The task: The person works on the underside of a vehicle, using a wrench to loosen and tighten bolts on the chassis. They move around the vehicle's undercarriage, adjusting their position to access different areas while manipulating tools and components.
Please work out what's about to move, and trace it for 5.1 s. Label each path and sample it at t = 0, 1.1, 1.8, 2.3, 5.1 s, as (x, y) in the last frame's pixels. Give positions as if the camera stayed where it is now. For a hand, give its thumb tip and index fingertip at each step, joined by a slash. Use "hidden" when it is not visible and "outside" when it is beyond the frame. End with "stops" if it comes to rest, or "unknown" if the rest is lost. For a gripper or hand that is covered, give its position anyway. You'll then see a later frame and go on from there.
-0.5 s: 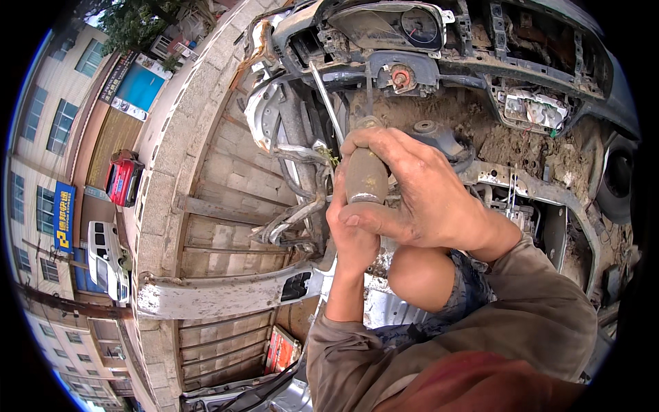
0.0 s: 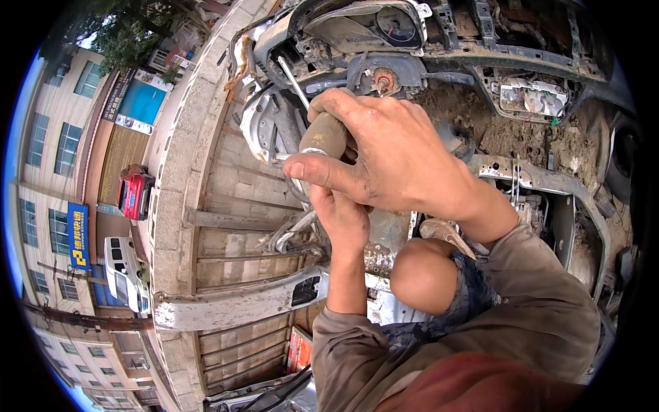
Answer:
power driver with long bit: (324, 141) (300, 178) (354, 176) (322, 172) hidden
red and black screwdriver: (306, 103) (257, 174) (318, 219) (263, 208) (342, 300)
left hand: (340, 160)/(342, 141) (266, 179)/(238, 124) (336, 217)/(305, 183) (272, 208)/(243, 169) (345, 294)/(338, 289)
right hand: (300, 168)/(333, 113) (301, 209)/(290, 180) (362, 231)/(332, 214) (317, 182)/(297, 173) unknown

